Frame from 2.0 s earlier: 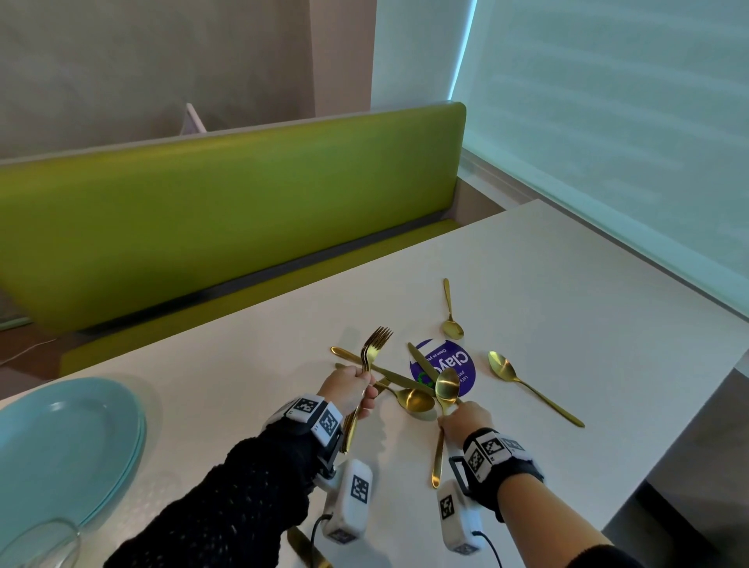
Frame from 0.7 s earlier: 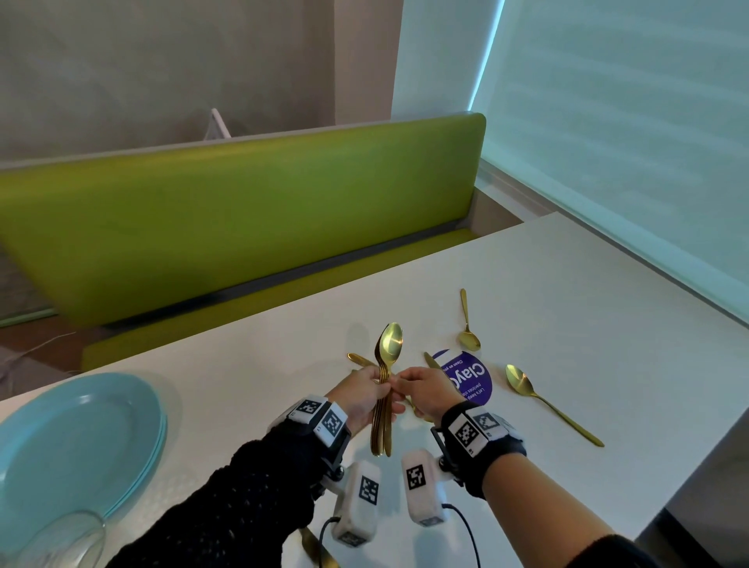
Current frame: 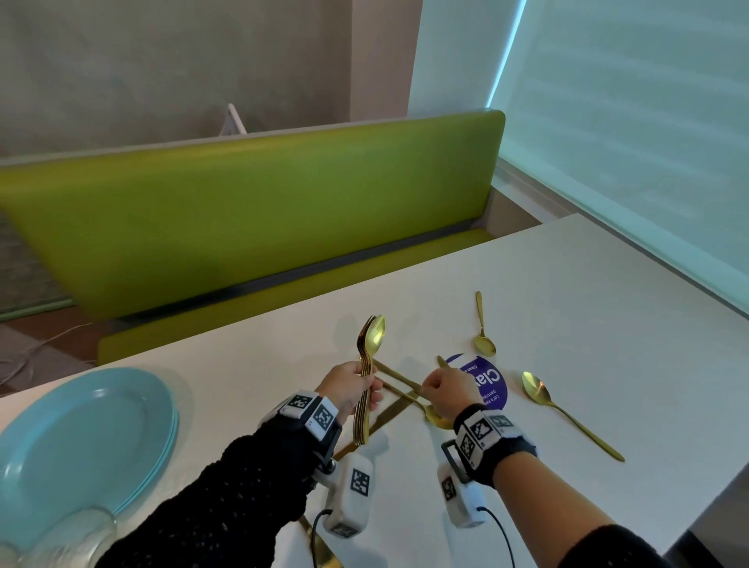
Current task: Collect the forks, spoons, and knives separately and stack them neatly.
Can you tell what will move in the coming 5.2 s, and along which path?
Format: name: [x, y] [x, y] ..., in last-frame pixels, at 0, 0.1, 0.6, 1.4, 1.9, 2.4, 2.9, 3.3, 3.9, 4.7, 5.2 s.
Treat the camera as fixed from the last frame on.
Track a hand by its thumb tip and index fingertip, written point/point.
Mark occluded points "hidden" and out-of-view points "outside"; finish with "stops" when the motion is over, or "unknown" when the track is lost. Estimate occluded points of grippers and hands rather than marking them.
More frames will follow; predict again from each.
bunch of gold forks: [363, 382] [360, 383] [356, 381] [388, 418] [398, 416] [420, 391] [438, 386] [439, 383] [433, 373] [405, 358] [383, 349]
gold spoon: [568, 416] [568, 416] [568, 416] [568, 416] [568, 416] [568, 416] [559, 407] [530, 376] [449, 369] hidden hidden
left hand: [372, 375]/[379, 372] [368, 378]/[376, 374] [363, 376]/[371, 373] [402, 400]/[415, 399] [419, 405]/[424, 404] [429, 389]/[436, 388] [447, 382]/[452, 379] [449, 383]/[452, 376] [445, 371]/[447, 366] [419, 361]/[418, 351] [394, 352]/[396, 344]
right hand: [424, 384]/[421, 391] [422, 390]/[418, 393] [421, 395]/[421, 393] [437, 418]/[423, 409] [441, 419]/[437, 409] [523, 371]/[523, 366] [572, 411]/[562, 416] [528, 377]/[526, 384] [447, 359]/[447, 365] [469, 327]/[465, 332] [480, 321]/[486, 334]

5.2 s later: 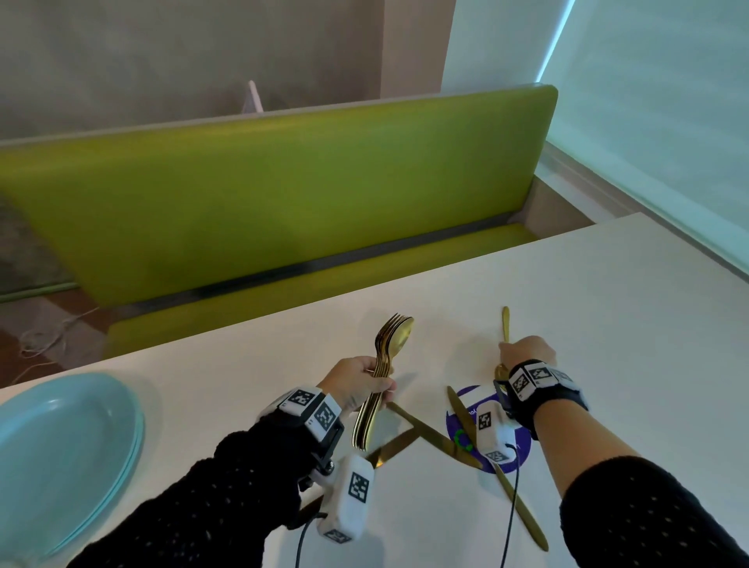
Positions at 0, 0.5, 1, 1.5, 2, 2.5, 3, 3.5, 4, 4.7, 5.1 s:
bunch of gold forks: [378, 379] [367, 377] [337, 379] outside outside outside outside outside outside outside hidden
gold spoon: [506, 337] [492, 332] [440, 376] outside hidden hidden hidden hidden hidden hidden hidden
left hand: [391, 384]/[394, 375] [379, 385]/[383, 375] [351, 381]/[354, 372] outside outside outside outside outside outside outside outside
right hand: [504, 346]/[511, 363] [496, 345]/[501, 359] [452, 363]/[448, 359] outside outside outside outside outside outside outside outside

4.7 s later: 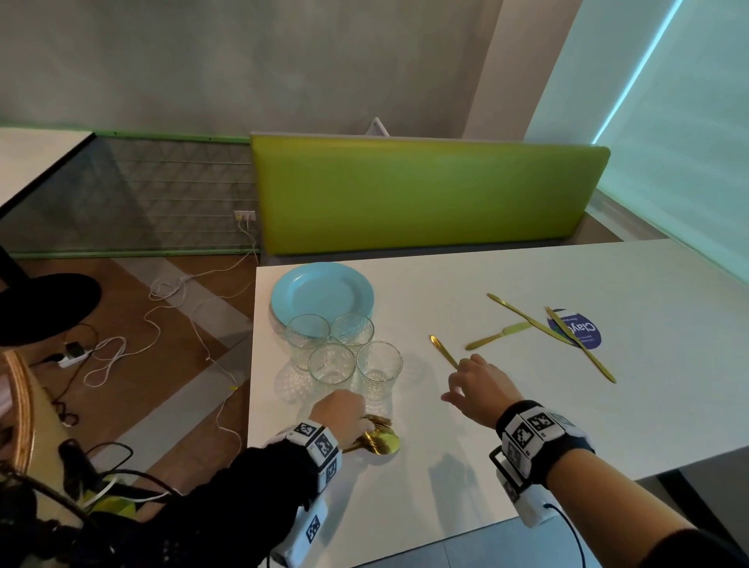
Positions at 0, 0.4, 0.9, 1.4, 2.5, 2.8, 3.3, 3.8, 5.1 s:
gold knife: [497, 335] [497, 335] [497, 335] [497, 335] [497, 335] [501, 335] [501, 336] [506, 332] [459, 301]
gold knife: [447, 355] [447, 355] [447, 355] [447, 355] [447, 355] [447, 355] [447, 355] [447, 355] [542, 276]
left hand: [373, 421]/[358, 418] [452, 363]/[448, 364] [504, 316]/[496, 316] [485, 325]/[475, 325] [482, 349]/[475, 345] [479, 347]/[477, 342] [490, 345]/[480, 339] [506, 320]/[495, 330] [456, 301]/[465, 306]
right hand: [439, 388]/[449, 386] [482, 370]/[492, 369] [567, 337]/[573, 343] [567, 326]/[569, 330] [569, 343]/[571, 347] [571, 343]/[574, 348] [572, 347]/[575, 352] [560, 348]/[563, 353] [471, 360]/[466, 362]

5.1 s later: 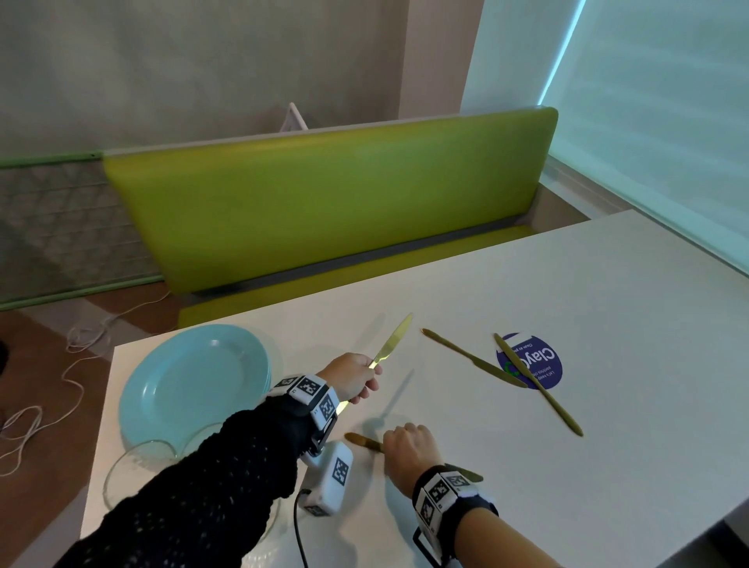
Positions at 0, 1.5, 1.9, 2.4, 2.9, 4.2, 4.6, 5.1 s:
gold knife: [376, 362] [417, 377] [425, 364] [415, 335] [395, 330] [412, 336] [434, 345] [448, 358]
gold knife: [410, 457] [427, 375] [435, 356] hidden hidden hidden hidden hidden
gold knife: [474, 358] [474, 358] [474, 358] [474, 358] [467, 352] [456, 357] stops
left hand: [366, 370]/[379, 375] [398, 393]/[422, 389] [415, 377]/[433, 371] [409, 344]/[422, 343] [387, 342]/[400, 340] [406, 343]/[416, 344] [428, 360]/[442, 358] [442, 371]/[456, 367]
right hand: [396, 445]/[393, 444] [415, 370]/[411, 368] [444, 380]/[436, 375] [457, 329]/[452, 323] [468, 348]/[468, 347] [466, 394]/[461, 381] [471, 395]/[464, 383] [473, 404]/[469, 389]

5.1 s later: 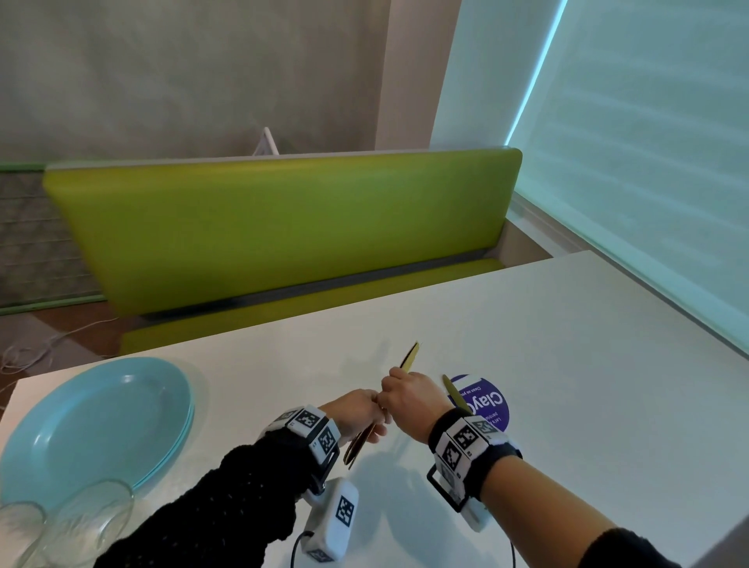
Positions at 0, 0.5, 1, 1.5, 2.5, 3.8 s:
gold knife: [382, 405] [382, 395] [381, 391] [384, 387] [389, 387] [396, 392]
gold knife: [463, 405] [463, 405] [481, 427] [483, 426] [478, 426] [419, 399]
left hand: [375, 419]/[389, 416] [378, 399]/[389, 403] [381, 398]/[386, 396] [384, 394]/[388, 394] [391, 396]/[398, 397] [405, 405]/[408, 399]
right hand: [406, 458]/[401, 442] [420, 401]/[409, 389] [489, 434]/[489, 427] [494, 432]/[494, 427] [481, 441]/[483, 443] [406, 415]/[410, 412]

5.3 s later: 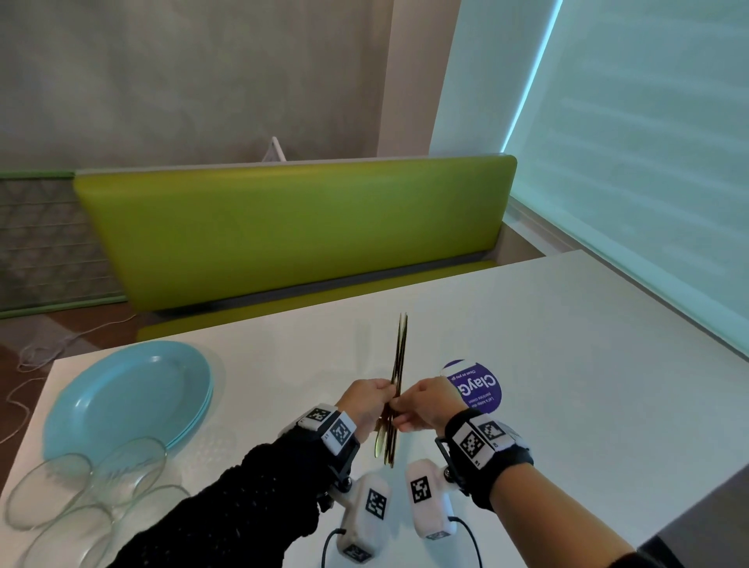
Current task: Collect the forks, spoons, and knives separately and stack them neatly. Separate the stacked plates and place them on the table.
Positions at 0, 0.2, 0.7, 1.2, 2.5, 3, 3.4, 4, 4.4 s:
gold knife: [393, 390] [371, 436] outside outside outside hidden hidden hidden hidden
stack of light blue plates: [129, 404] [129, 404] [129, 404] [129, 404] [129, 404] [129, 404] [132, 402] [141, 397] [163, 341]
left hand: [394, 388]/[405, 394] [381, 429]/[388, 428] outside outside [93, 539]/[103, 518] [61, 372]/[64, 348] [58, 415]/[62, 377] [63, 418]/[69, 391] [82, 354]/[91, 333]
right hand: [395, 406]/[398, 408] [377, 451]/[381, 451] outside outside [214, 560]/outside [213, 387]/[226, 397] [189, 393]/[211, 373] [196, 399]/[215, 362] [218, 343]/[242, 315]

